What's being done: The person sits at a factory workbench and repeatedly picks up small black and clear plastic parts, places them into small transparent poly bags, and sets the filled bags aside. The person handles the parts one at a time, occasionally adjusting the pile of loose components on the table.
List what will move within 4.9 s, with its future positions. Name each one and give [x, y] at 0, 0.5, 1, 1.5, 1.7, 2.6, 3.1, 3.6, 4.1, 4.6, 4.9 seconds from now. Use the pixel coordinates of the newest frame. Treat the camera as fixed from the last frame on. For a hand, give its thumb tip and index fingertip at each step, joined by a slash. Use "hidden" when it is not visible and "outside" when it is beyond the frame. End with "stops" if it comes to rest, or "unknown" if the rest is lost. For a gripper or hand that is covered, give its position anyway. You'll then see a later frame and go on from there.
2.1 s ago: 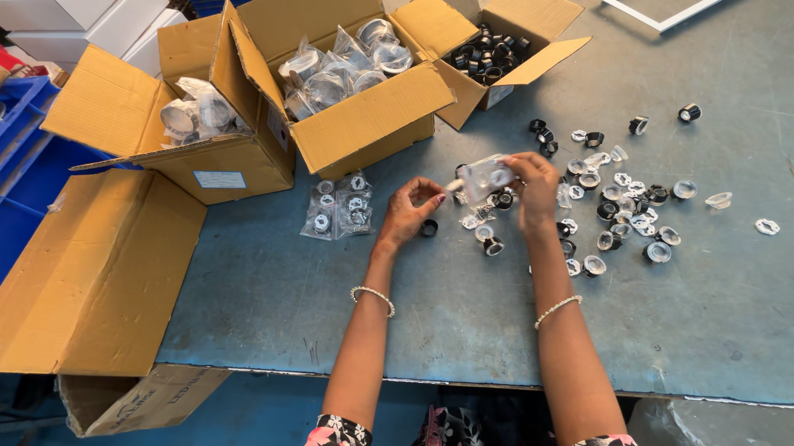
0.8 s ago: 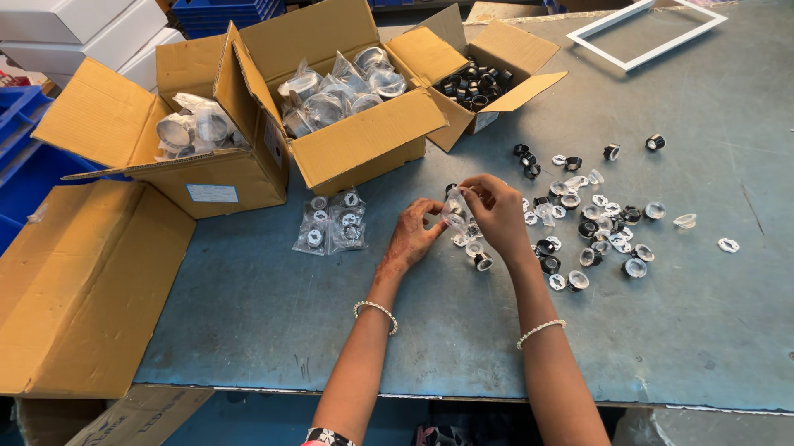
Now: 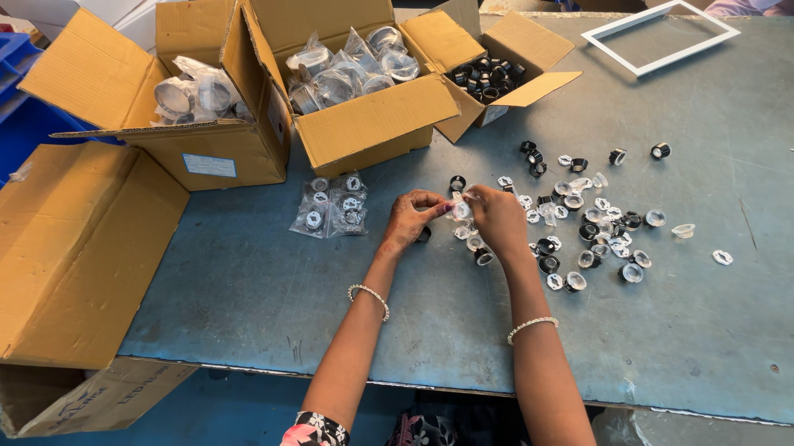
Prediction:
small clear poly bag: [459, 208] [459, 209] [503, 187] [470, 193] [435, 218] [471, 195] hidden hidden hidden hidden hidden
small clear poly bag: [351, 208] [351, 208] [354, 204] [357, 201] [409, 224] [430, 199] [439, 203] [431, 201] [427, 190] [447, 189] [455, 188]
left hand: [450, 210]/[445, 207] [451, 214]/[449, 209] [388, 198]/[352, 177] [368, 190]/[358, 179] [418, 190]/[410, 179] [431, 202]/[433, 204] [433, 202]/[435, 205] [425, 199]/[416, 197] [410, 192]/[404, 185] [432, 200]/[431, 186] [427, 205]/[425, 197]
right hand: [466, 196]/[468, 193] [468, 190]/[464, 191] [494, 181]/[499, 180] [450, 193]/[450, 192] [421, 223]/[419, 212] [444, 194]/[450, 191] [444, 199]/[440, 202] [435, 209]/[435, 207] [450, 188]/[443, 191] [464, 180]/[463, 184] [476, 176]/[472, 180]

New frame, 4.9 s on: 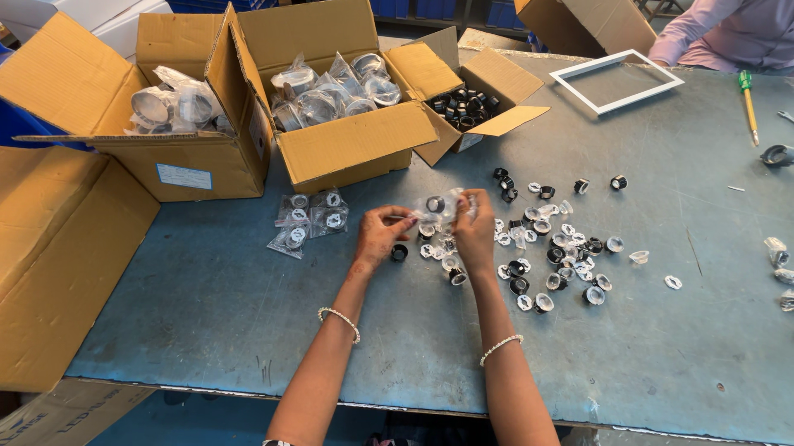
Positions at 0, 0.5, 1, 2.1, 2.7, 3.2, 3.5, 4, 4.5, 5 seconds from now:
small clear poly bag: [440, 207] [456, 203] [467, 224] hidden hidden hidden hidden hidden hidden hidden
small clear poly bag: [329, 221] [329, 221] [325, 214] [426, 221] [421, 221] [426, 227] [429, 225] [431, 224] [428, 228] [421, 227]
left hand: [411, 222]/[410, 214] [390, 219]/[384, 210] [352, 207]/[338, 201] [418, 215]/[424, 217] [414, 217]/[418, 219] [425, 224]/[422, 223] [428, 229]/[425, 228] [427, 227]/[423, 222] [425, 227]/[421, 226] [420, 219]/[416, 219]
right hand: [460, 196]/[457, 200] [481, 189]/[471, 198] [475, 194]/[474, 205] [427, 222]/[427, 220] [430, 221]/[427, 219] [426, 220]/[426, 224] [433, 221]/[433, 226] [436, 218]/[432, 221] [432, 221]/[429, 224] [433, 221]/[432, 228]

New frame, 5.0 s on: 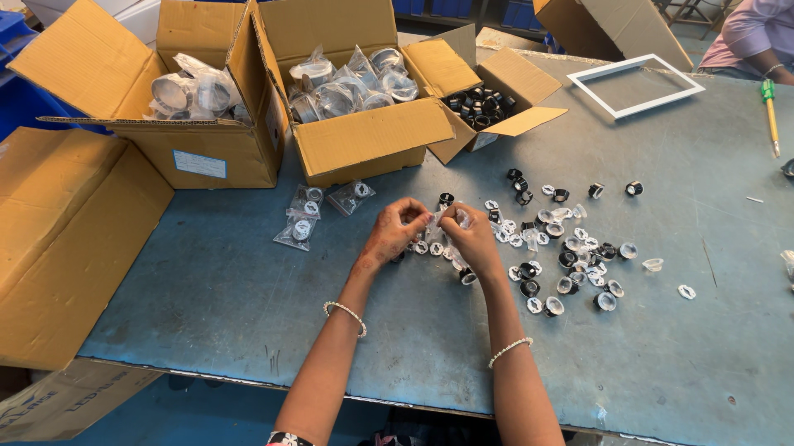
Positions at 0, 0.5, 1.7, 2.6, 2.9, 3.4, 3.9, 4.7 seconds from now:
small clear poly bag: [434, 225] [436, 224] [431, 224] [436, 211] [439, 208] [453, 209] [438, 218] [442, 214]
flat white plastic disc: hidden hidden hidden [450, 215] [459, 211] [466, 213] [477, 214] [496, 215]
left hand: [431, 218]/[427, 217] [431, 220]/[428, 220] [429, 218]/[419, 215] [422, 212]/[425, 208] [410, 202]/[409, 212] [429, 217]/[429, 212] [433, 223]/[436, 213] [438, 223]/[440, 205]
right hand: [444, 219]/[443, 227] [444, 222]/[441, 228] [432, 226]/[438, 233] [458, 199]/[454, 219] [468, 195]/[462, 212] [475, 196]/[467, 205] [451, 203]/[452, 208] [463, 197]/[461, 200]

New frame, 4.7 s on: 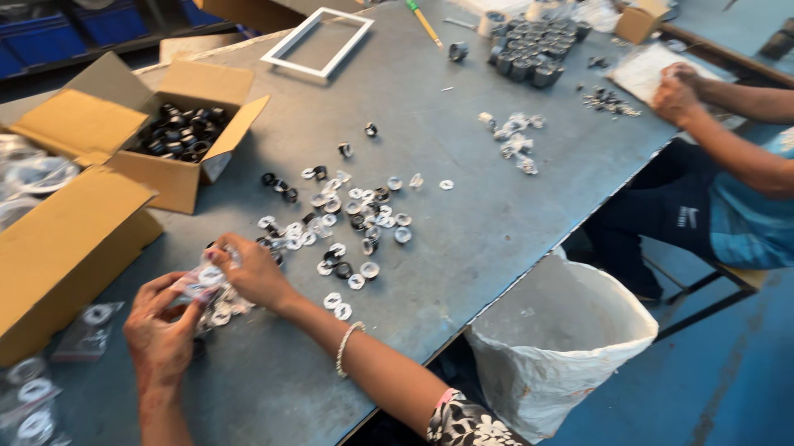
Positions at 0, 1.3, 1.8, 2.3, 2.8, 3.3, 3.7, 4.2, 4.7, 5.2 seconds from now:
small clear poly bag: [201, 284] [219, 241] [221, 256] [234, 283] [213, 283] [158, 368] hidden hidden hidden hidden
flat white plastic disc: [210, 276] [158, 300] [211, 370] stops
left hand: [203, 296]/[192, 277] [197, 304]/[190, 294] [214, 304]/[203, 289] [212, 286]/[203, 280] [213, 286]/[208, 279] [102, 339]/[112, 291] [156, 304]/[184, 279] [212, 351]/[213, 358] [252, 375]/[247, 381] [291, 407]/[290, 407]
right hand: [209, 253]/[215, 253] [248, 215]/[248, 237] [240, 231]/[246, 243] [237, 255]/[240, 253] [192, 290]/[192, 281] [143, 365]/[132, 330] [146, 295]/[149, 260] [262, 341]/[268, 343] [541, 282]/[523, 297] [602, 269]/[600, 265]

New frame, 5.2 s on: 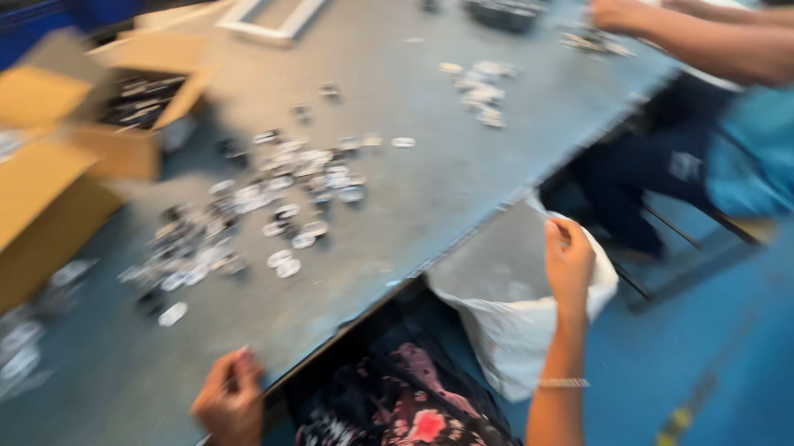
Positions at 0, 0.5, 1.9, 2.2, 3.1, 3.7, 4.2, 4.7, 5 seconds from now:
small clear poly bag: [19, 365] [19, 365] [208, 228] [188, 220] [221, 233] [213, 234] [218, 231] [215, 234] [212, 236]
left hand: [245, 356]/[247, 356] [127, 404]/[117, 403] [174, 246]/[163, 238] [162, 237]/[151, 232] [178, 238]/[187, 237] [186, 238]/[191, 239] [184, 234]/[193, 236] [178, 233]/[194, 244] [170, 231]/[189, 244]
right hand: [547, 229]/[548, 225] [264, 340]/[270, 332] [186, 233]/[177, 206] [182, 221]/[182, 215] [180, 222]/[179, 220] [168, 230]/[180, 234] [183, 222]/[186, 230] [187, 227]/[188, 236] [178, 225]/[186, 235]

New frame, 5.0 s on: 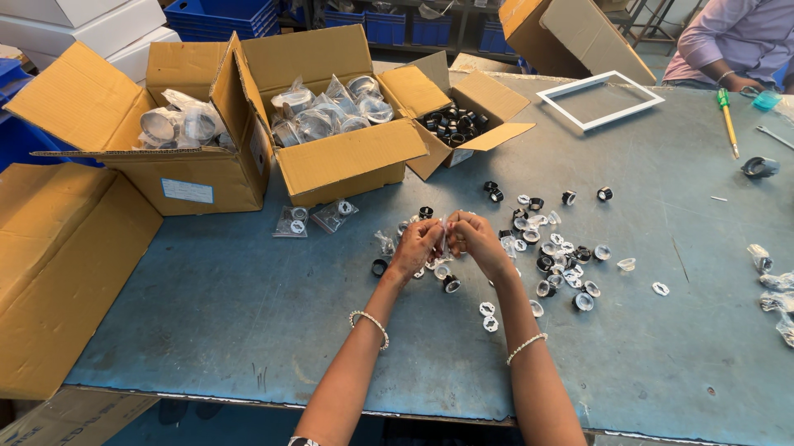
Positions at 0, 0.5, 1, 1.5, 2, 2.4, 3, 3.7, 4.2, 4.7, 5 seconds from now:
small clear poly bag: [443, 237] [441, 226] [430, 226] [435, 217] [442, 222] [464, 212] [450, 226] [451, 230] [482, 221] [487, 226] [462, 235]
small clear poly bag: [335, 214] [335, 214] [335, 214] [335, 214] [335, 214] [335, 214] [335, 214] [335, 214] [335, 214] [340, 208] [398, 204]
left hand: [442, 223]/[445, 239] [427, 212]/[430, 229] [422, 221]/[416, 218] [420, 218]/[423, 208] [436, 228]/[435, 219] [433, 229]/[427, 225] [438, 230]/[432, 222] [448, 241]/[445, 234] [431, 234]/[425, 223] [355, 217]/[341, 196] [398, 204]/[398, 196]
right hand: [452, 222]/[451, 233] [454, 218]/[454, 232] [440, 231]/[454, 239] [456, 213]/[446, 214] [463, 214]/[458, 217] [482, 205]/[476, 210] [465, 212]/[463, 216] [459, 210]/[460, 215] [505, 201]/[501, 213] [495, 201]/[502, 215] [455, 217]/[457, 212]

